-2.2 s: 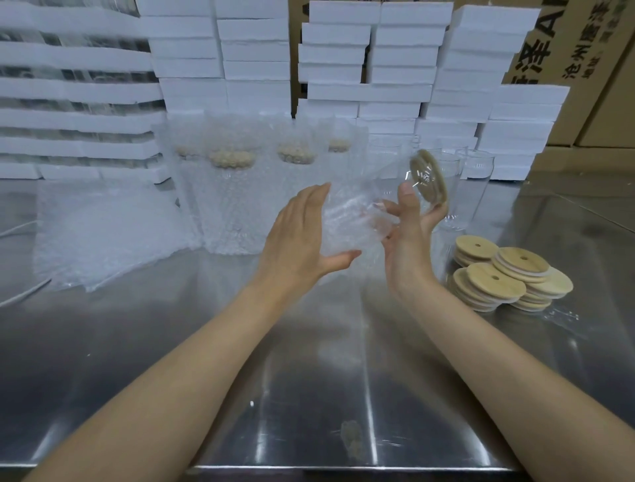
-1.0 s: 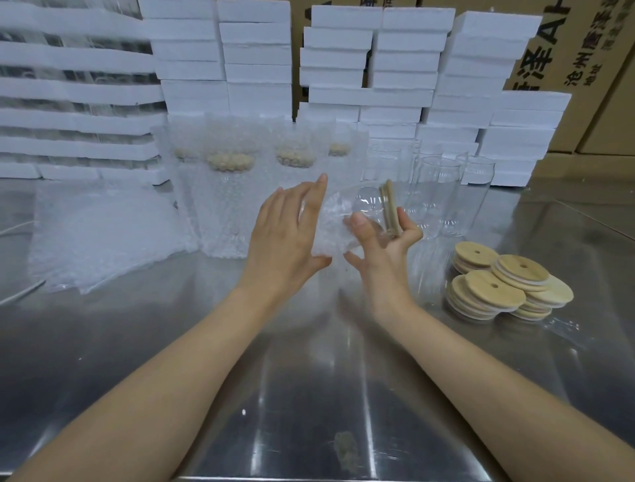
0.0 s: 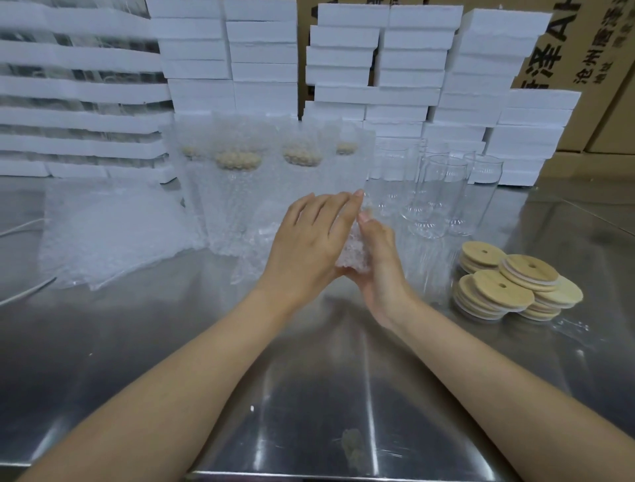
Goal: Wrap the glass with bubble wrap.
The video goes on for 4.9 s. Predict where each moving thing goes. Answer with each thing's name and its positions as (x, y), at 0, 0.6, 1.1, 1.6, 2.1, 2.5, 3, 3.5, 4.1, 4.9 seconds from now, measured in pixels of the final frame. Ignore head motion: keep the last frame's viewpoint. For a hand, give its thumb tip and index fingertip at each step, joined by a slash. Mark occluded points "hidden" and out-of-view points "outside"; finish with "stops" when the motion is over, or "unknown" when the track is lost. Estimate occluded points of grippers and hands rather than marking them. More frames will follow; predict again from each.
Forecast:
glass with wooden lid: (332, 241) (319, 219) (301, 218) (336, 230) (347, 226) (346, 225) (344, 227) (354, 225) (382, 197) (344, 192)
bubble wrap bag: (293, 246) (305, 229) (312, 216) (340, 217) (350, 212) (350, 212) (348, 212) (358, 210) (386, 188) (347, 183)
left hand: (346, 257)/(348, 190) (354, 224)/(327, 145) (330, 182)/(291, 148) (308, 172)/(318, 173) (329, 234)/(327, 208) (312, 246)/(312, 236) (293, 247)/(307, 224) (325, 261)/(329, 229) (328, 260)/(334, 232) (334, 258)/(345, 239)
right hand: (354, 214)/(351, 219) (327, 238)/(339, 189) (354, 216)/(380, 178) (350, 234)/(354, 201) (379, 212)/(377, 224) (361, 235)/(366, 217) (350, 267)/(358, 228) (333, 255)/(365, 213) (358, 212)/(400, 193) (348, 203)/(386, 185)

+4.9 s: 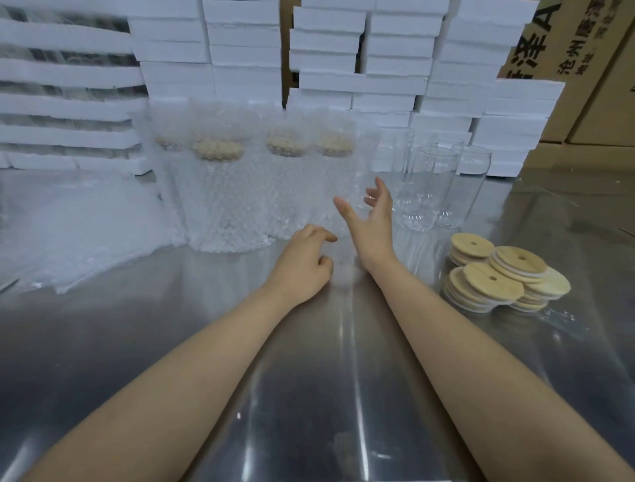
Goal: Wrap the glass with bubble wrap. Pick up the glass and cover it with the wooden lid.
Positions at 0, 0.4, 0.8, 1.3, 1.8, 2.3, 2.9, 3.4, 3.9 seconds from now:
clear glass: (427, 187) (427, 187) (425, 192) (386, 204) (339, 220) (342, 223) (358, 217) (344, 211) (340, 218)
left hand: (321, 257)/(333, 237) (309, 267)/(321, 254) (322, 267)/(334, 260) (331, 236)/(337, 233) (348, 252)/(314, 200) (310, 213)/(343, 243) (347, 245)/(312, 213) (297, 206)/(337, 251) (295, 219)/(346, 257)
right hand: (335, 199)/(375, 180) (395, 218)/(445, 200) (401, 215)/(452, 205) (361, 223)/(401, 206) (356, 216)/(339, 211) (346, 208)/(315, 217) (339, 209)/(335, 220) (319, 245)/(325, 202) (313, 256)/(319, 212)

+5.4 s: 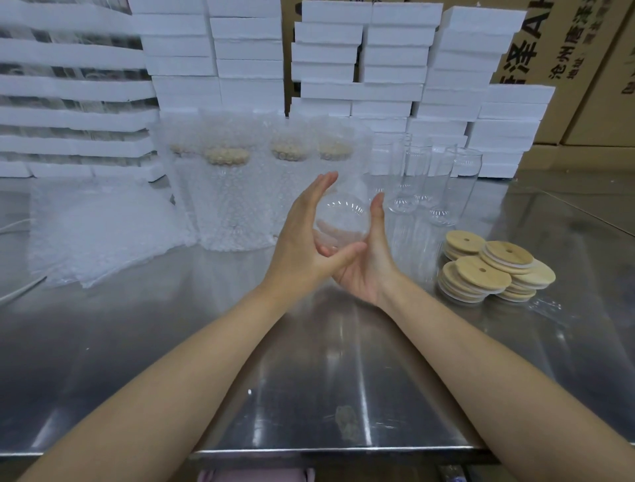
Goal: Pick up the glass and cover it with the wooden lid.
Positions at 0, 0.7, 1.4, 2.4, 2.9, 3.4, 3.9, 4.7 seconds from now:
clear glass: (342, 219) (343, 205) (325, 219) (324, 218) (326, 219) (352, 230) (358, 233) (356, 237)
round wooden lid: (508, 252) (508, 252) (508, 252) (371, 254) (373, 216) (406, 193) (409, 165) (356, 182)
left hand: (361, 243)/(330, 174) (358, 228)/(307, 170) (341, 233)/(307, 213) (342, 231)/(304, 213) (344, 234)/(308, 212) (358, 255)/(334, 215) (367, 262)/(340, 213) (368, 262)/(344, 216)
right hand: (377, 192)/(310, 222) (383, 200)/(340, 210) (361, 202)/(349, 204) (372, 257)/(369, 243) (380, 209)/(372, 208) (395, 189)/(423, 180) (400, 167)/(398, 159) (338, 198)/(348, 177)

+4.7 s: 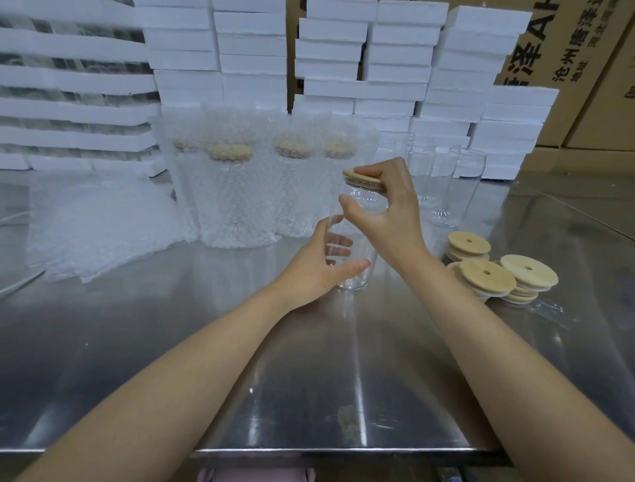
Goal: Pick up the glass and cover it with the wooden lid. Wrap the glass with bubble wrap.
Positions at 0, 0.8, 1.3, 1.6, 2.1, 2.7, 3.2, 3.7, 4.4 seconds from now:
clear glass: (358, 236) (340, 222) (339, 222) (342, 222) (361, 217) (361, 219) (361, 217) (390, 192) (370, 203)
round wooden lid: (364, 180) (339, 176) (340, 175) (346, 174) (366, 170) (366, 172) (368, 172) (442, 164) (413, 186)
bubble wrap bag: hidden (99, 223) (113, 219) (190, 210) (247, 241) (247, 238) (245, 282) (280, 265) (284, 243)
bubble wrap bag: hidden hidden hidden (183, 225) (238, 267) (262, 268) stops
left hand: (371, 261)/(347, 215) (165, 236)/(145, 228) (115, 179)/(113, 176) (234, 163)/(232, 173) (302, 195)/(298, 202) (266, 169)/(240, 186) (303, 286)/(268, 287) (309, 240)/(311, 254) (295, 210)/(301, 219)
right hand: (342, 196)/(352, 175) (322, 237)/(373, 169) (323, 235)/(372, 167) (324, 235)/(381, 168) (340, 226)/(402, 166) (341, 228)/(396, 170) (340, 227)/(400, 165) (377, 189)/(451, 175) (364, 191)/(411, 192)

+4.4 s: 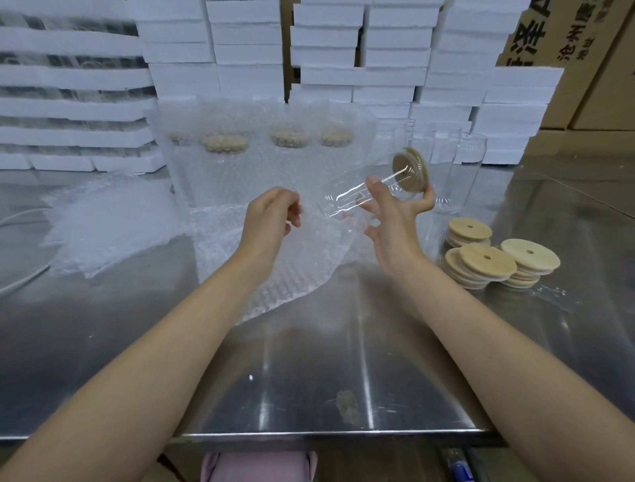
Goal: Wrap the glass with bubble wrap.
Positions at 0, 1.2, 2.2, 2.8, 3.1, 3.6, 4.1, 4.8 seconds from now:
clear glass: (369, 191) (323, 205) (301, 204) (326, 203) (333, 213) (326, 215) (324, 213) (296, 185)
round wooden lid: (410, 170) (369, 183) (328, 184) (334, 167) (336, 168) (330, 169) (327, 167) (266, 135)
bubble wrap bag: (283, 234) (288, 219) (282, 218) (323, 198) (324, 208) (320, 195) (324, 189) (298, 170)
left hand: (293, 199)/(299, 209) (321, 235)/(310, 157) (340, 214)/(310, 137) (332, 165)/(315, 127) (297, 172)/(297, 170) (263, 131)/(238, 120) (282, 154)/(295, 165) (306, 178)/(281, 161)
right hand: (362, 178)/(411, 178) (354, 180)/(369, 198) (323, 216)/(343, 211) (294, 233)/(333, 173) (324, 232)/(344, 172) (322, 235)/(332, 188) (361, 177)/(362, 177) (347, 192)/(325, 226)

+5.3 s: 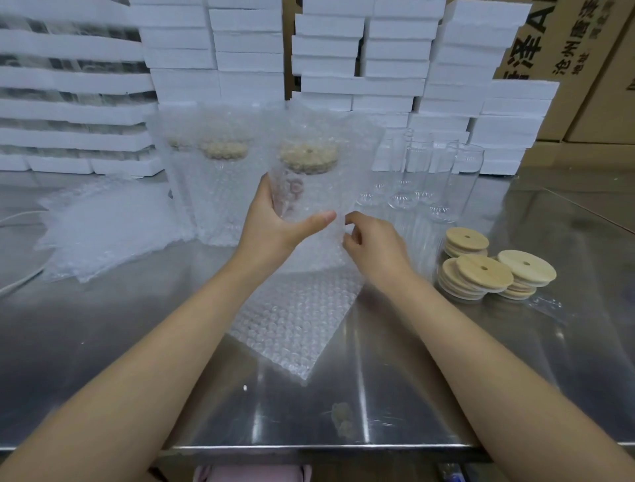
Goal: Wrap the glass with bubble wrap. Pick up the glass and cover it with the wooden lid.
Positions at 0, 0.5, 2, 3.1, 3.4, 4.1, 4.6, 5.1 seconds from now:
clear glass: (310, 204) (337, 204) (376, 181) (375, 175) stops
round wooden lid: (310, 156) (346, 164) (379, 147) stops
bubble wrap bag: (316, 191) (337, 189) (378, 171) stops
clear glass: hidden hidden hidden hidden hidden (380, 99) (319, 173) (336, 194)
left hand: (334, 211)/(302, 180) (348, 222)/(324, 182) (342, 267)/(336, 249) (353, 270)/(352, 270) (350, 271)/(349, 272) (313, 189)/(349, 203) (274, 183)/(329, 209) (295, 198)/(335, 220)
right hand: (347, 233)/(338, 224) (314, 238)/(336, 189) (352, 190)/(395, 158) unknown

